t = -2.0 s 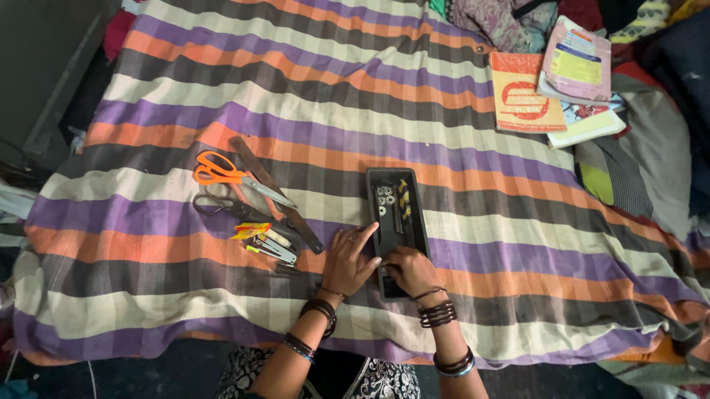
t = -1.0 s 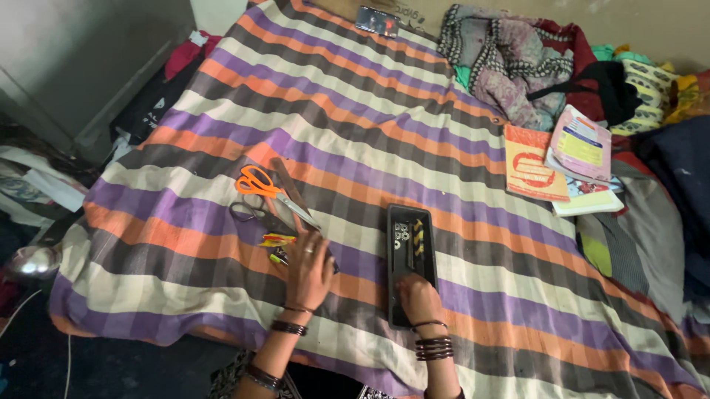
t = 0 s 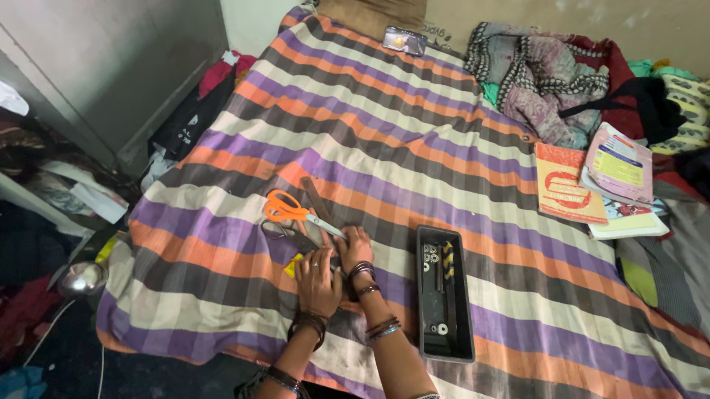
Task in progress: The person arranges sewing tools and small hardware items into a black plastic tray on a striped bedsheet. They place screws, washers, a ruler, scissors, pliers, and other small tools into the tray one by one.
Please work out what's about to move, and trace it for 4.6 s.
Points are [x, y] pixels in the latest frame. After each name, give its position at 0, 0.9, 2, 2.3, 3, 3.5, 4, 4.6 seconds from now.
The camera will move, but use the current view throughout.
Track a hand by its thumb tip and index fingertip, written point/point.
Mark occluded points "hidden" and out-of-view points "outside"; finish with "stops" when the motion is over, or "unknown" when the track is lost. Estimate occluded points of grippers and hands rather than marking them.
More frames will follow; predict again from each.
orange-handled scissors: [302, 214] [366, 205] [408, 240] [455, 250] [466, 265] [463, 270] [455, 272] [449, 273]
left hand: [339, 270]/[329, 248] [341, 268]/[333, 252] [353, 278]/[345, 261] [357, 283]/[349, 266] [365, 293]/[361, 271] [362, 291]/[360, 273] stops
right hand: [337, 239]/[343, 234] [373, 247]/[373, 248] [380, 289]/[383, 270] [436, 289]/[432, 281] [467, 303]/[477, 301] [471, 304]/[477, 306] [462, 304]/[468, 305] [449, 307]/[456, 306]

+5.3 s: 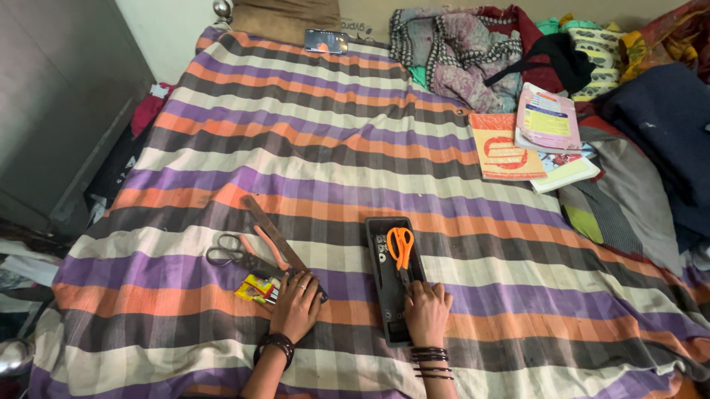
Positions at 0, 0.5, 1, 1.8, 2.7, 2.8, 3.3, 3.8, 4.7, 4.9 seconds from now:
dark metal scissors: [246, 258] [246, 258] [246, 258] [281, 239] [330, 238] [326, 239] [341, 253] stops
left hand: [318, 294]/[316, 278] [301, 290]/[300, 271] [289, 285]/[283, 261] [293, 288]/[288, 258] [346, 274]/[343, 257] [348, 269]/[345, 257] [347, 284]/[349, 276] [348, 286]/[351, 280] stops
right hand: [407, 295]/[411, 290] [339, 282]/[339, 279] [294, 284]/[293, 262] [317, 268]/[321, 263] [350, 286]/[346, 280] [351, 294]/[350, 283] [410, 292]/[413, 284] [403, 294]/[408, 282] [402, 285]/[405, 284] [400, 286]/[404, 286]

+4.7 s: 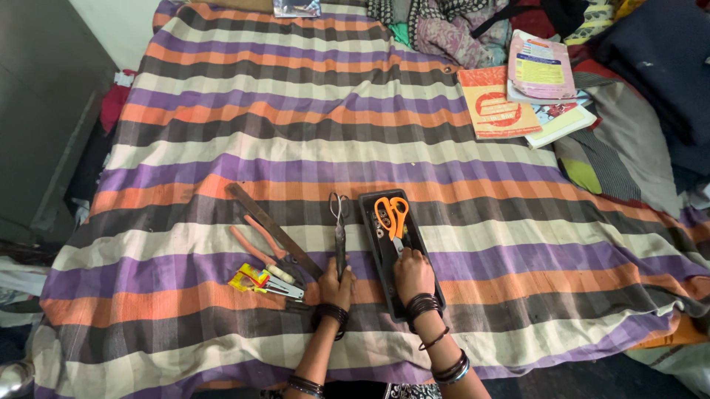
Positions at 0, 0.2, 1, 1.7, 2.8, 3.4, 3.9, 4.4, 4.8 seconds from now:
right hand: [400, 259]/[404, 257] [398, 260]/[402, 260] [394, 259]/[400, 257] [390, 263]/[395, 265] [407, 259]/[413, 246] [398, 257]/[402, 238] [407, 265]/[399, 232] stops

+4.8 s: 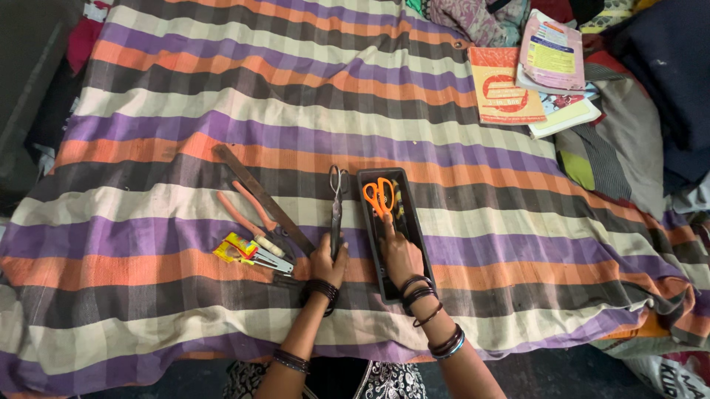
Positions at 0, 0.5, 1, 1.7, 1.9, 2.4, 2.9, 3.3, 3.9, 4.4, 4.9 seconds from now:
dark metal scissors: [336, 205] [339, 205] [329, 209] [358, 202] [404, 185] [393, 216] [385, 218] stops
long rusty metal ruler: [266, 201] [266, 201] [266, 201] [266, 201] [266, 201] [266, 201] [266, 201] [266, 201] [263, 201] [303, 183] [413, 194]
left hand: [347, 245]/[344, 237] [340, 240]/[344, 242] [329, 259]/[332, 236] [323, 258]/[331, 225] [332, 248]/[338, 229] [344, 243]/[344, 237] [345, 244]/[343, 239] [341, 246]/[342, 240] [299, 257]/[291, 241] [306, 251]/[296, 236] [378, 291]/[376, 251]
right hand: [382, 241]/[389, 212] [384, 235]/[390, 210] [334, 252]/[342, 237] [343, 240]/[357, 219] [382, 227]/[390, 207] [402, 247]/[406, 228] [385, 246]/[393, 231] [384, 240]/[393, 227] [303, 251]/[310, 236] [331, 235]/[332, 228] [431, 248]/[432, 241]

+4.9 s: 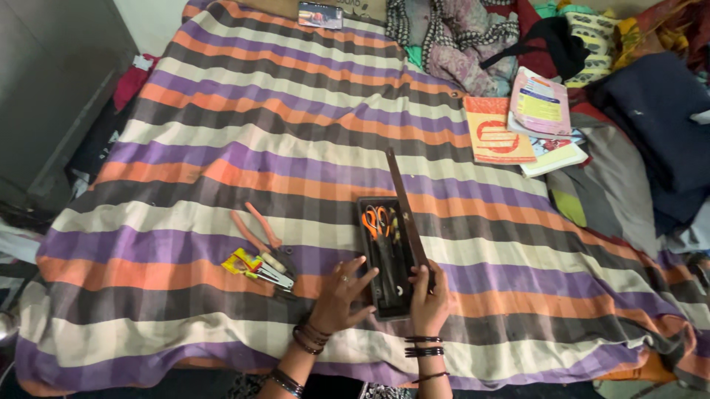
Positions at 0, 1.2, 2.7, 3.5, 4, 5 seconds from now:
long rusty metal ruler: [408, 216] [422, 257] [413, 259] [424, 276] stops
small dark metal piece: [287, 250] [287, 250] [287, 250] [286, 248] [330, 254] hidden
left hand: [374, 309]/[373, 269] [383, 319]/[379, 273] [374, 306]/[370, 261] [305, 274]/[286, 256] [322, 270]/[301, 248] [349, 260]/[340, 252]
right hand: [424, 267]/[427, 261] [446, 307]/[448, 294] [424, 291]/[427, 283] [290, 250]/[292, 246] [333, 258]/[336, 249] [387, 271]/[382, 262]

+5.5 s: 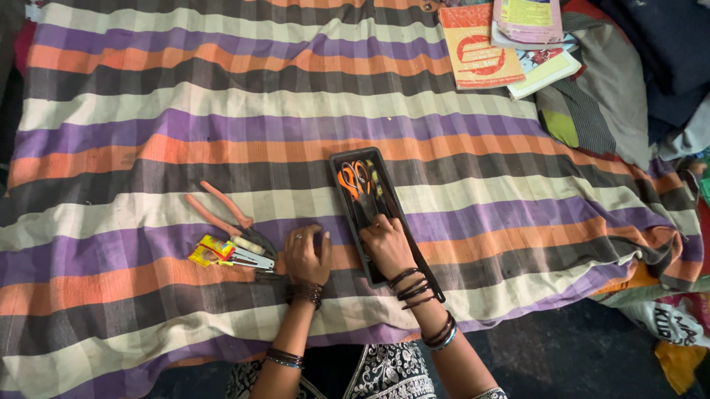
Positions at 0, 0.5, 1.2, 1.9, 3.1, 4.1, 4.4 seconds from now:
pink-handled pliers: [231, 216] [231, 216] [231, 216] [237, 214] [330, 180] [371, 196] [372, 196]
left hand: [326, 233]/[318, 228] [326, 234]/[318, 230] [297, 239]/[295, 228] [280, 262]/[260, 245] [311, 243]/[292, 232] [330, 234]/[319, 229] [326, 233]/[318, 232]
right hand: [369, 243]/[366, 238] [367, 246]/[364, 240] [298, 232]/[289, 223] [261, 235]/[267, 224] [337, 212]/[338, 215] [373, 218]/[388, 217] [372, 221]/[387, 219]

